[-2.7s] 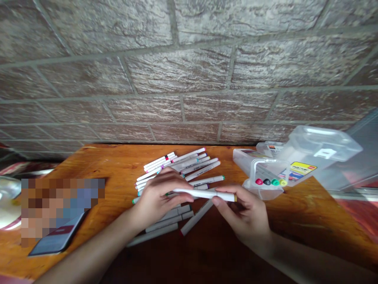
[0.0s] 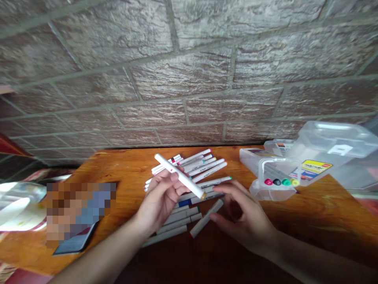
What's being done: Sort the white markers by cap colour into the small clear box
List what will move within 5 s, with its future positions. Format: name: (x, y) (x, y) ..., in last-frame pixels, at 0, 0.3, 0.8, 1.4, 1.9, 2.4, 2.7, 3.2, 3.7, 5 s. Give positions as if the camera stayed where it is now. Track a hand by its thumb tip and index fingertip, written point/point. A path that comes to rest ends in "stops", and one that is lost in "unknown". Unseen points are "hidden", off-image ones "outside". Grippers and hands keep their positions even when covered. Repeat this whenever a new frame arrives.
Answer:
white marker with ochre-yellow caps: (180, 176) (175, 173) (178, 175) (192, 196) (196, 205) (200, 209) (200, 211) (199, 211) (205, 205) (209, 198)
left hand: (183, 177)/(184, 175) (174, 169)/(173, 167) (178, 170)/(178, 170) (191, 197)/(196, 187) (193, 198)/(199, 191) (195, 201)/(201, 194) (195, 203)/(201, 196) (198, 202)/(202, 197) (198, 202)/(204, 196) (201, 204)/(207, 192)
right hand: (213, 213)/(212, 194) (215, 211)/(213, 195) (216, 209)/(213, 199) (214, 210)/(211, 210) (214, 211)/(211, 210) (214, 211)/(210, 210) (214, 211)/(210, 209) (213, 211)/(210, 207) (216, 218)/(212, 202) (232, 212)/(227, 201)

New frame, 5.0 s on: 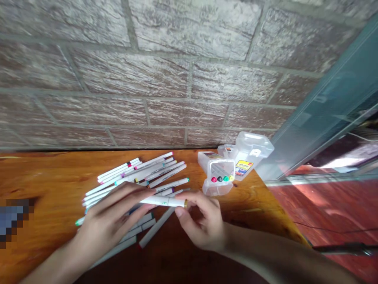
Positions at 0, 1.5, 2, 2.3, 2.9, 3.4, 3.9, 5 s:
white marker with ochre-yellow caps: (158, 200) (258, 181) (230, 173) (221, 169) (217, 168) (216, 168) (216, 171) (216, 172)
left hand: (150, 208)/(156, 195) (210, 186)/(205, 156) (209, 185)/(210, 158) (207, 184)/(212, 158) (208, 183)/(211, 158) (207, 183)/(210, 159) (202, 186)/(207, 156) (201, 176)/(209, 166)
right hand: (179, 210)/(176, 201) (285, 197)/(280, 187) (240, 191)/(229, 186) (228, 182)/(218, 175) (226, 179)/(215, 173) (216, 179)/(211, 172) (217, 221)/(213, 224) (220, 179)/(216, 171)

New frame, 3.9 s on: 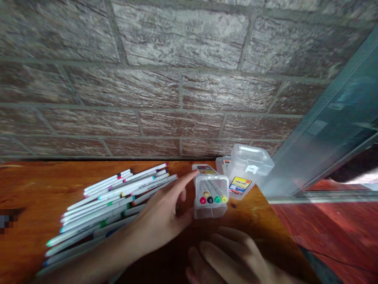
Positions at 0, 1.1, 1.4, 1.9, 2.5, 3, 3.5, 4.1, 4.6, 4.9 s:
left hand: (190, 207)/(197, 171) (185, 196)/(196, 184) (190, 212)/(206, 197) (191, 215)/(206, 197) (189, 213)/(200, 206) (194, 217)/(205, 202) (201, 221)/(209, 197) (205, 223)/(211, 200) (199, 221)/(207, 191) (198, 223)/(209, 196)
right hand: (195, 261)/(193, 262) (208, 200)/(204, 189) (209, 199)/(204, 192) (209, 200)/(202, 192) (213, 207)/(207, 199) (214, 201)/(210, 189) (216, 205)/(205, 190) (209, 209)/(203, 195) (210, 208)/(204, 189) (209, 203)/(203, 187)

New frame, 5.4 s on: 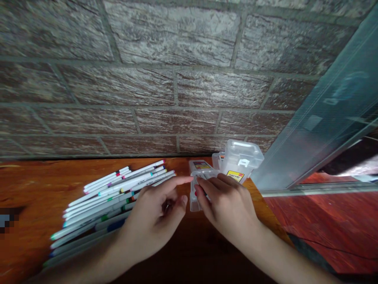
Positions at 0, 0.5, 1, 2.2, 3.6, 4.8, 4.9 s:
white marker with orange caps: hidden hidden hidden hidden hidden (142, 190) (143, 200)
left hand: (184, 195)/(193, 178) (188, 209)/(200, 194) (187, 208)/(198, 189) (131, 154)/(127, 182) (144, 192)/(147, 192) (120, 200)/(119, 196) (119, 206)/(118, 201)
right hand: (199, 186)/(197, 183) (199, 201)/(198, 198) (200, 190)/(200, 192) (178, 253)/(172, 250) (130, 276)/(151, 283) (142, 247)/(142, 213) (144, 236)/(148, 208)

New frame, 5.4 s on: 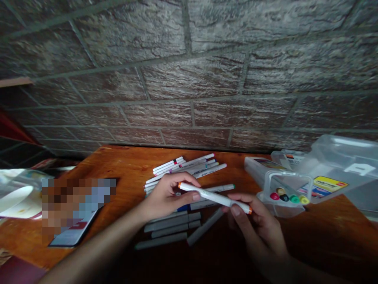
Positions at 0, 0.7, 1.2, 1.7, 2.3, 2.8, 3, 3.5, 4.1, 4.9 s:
left hand: (201, 197)/(200, 191) (196, 189)/(201, 188) (196, 188)/(200, 185) (197, 190)/(201, 189) (197, 187)/(202, 191) (202, 191)/(202, 194) (199, 188)/(201, 193) (202, 189)/(203, 192) (203, 189)/(204, 192) (188, 174)/(197, 176)
right hand: (232, 206)/(228, 197) (232, 203)/(227, 197) (239, 199)/(232, 194) (239, 199)/(231, 196) (236, 199)/(229, 199) (234, 201)/(229, 200) (235, 199)/(228, 201) (235, 200)/(231, 200) (231, 200)/(231, 201) (237, 198)/(227, 192)

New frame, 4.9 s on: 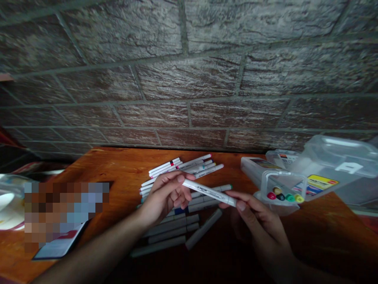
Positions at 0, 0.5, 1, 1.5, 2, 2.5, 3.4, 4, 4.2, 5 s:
white marker with orange caps: (211, 193) (212, 192) (211, 192) (213, 196) (214, 199) (216, 199) stops
left hand: (187, 176)/(195, 177) (183, 174)/(194, 177) (185, 177)/(194, 180) (200, 187)/(202, 190) (202, 193)/(202, 195) (197, 190)/(202, 194) (189, 182)/(202, 187) (187, 181)/(201, 187) (187, 180)/(201, 187) (194, 186)/(202, 189)
right hand: (236, 198)/(225, 193) (241, 198)/(226, 190) (240, 196)/(226, 191) (231, 196)/(222, 197) (229, 198)/(223, 199) (235, 199)/(228, 197) (249, 196)/(234, 193) (251, 196)/(236, 194) (251, 196)/(235, 194) (241, 195)/(231, 193)

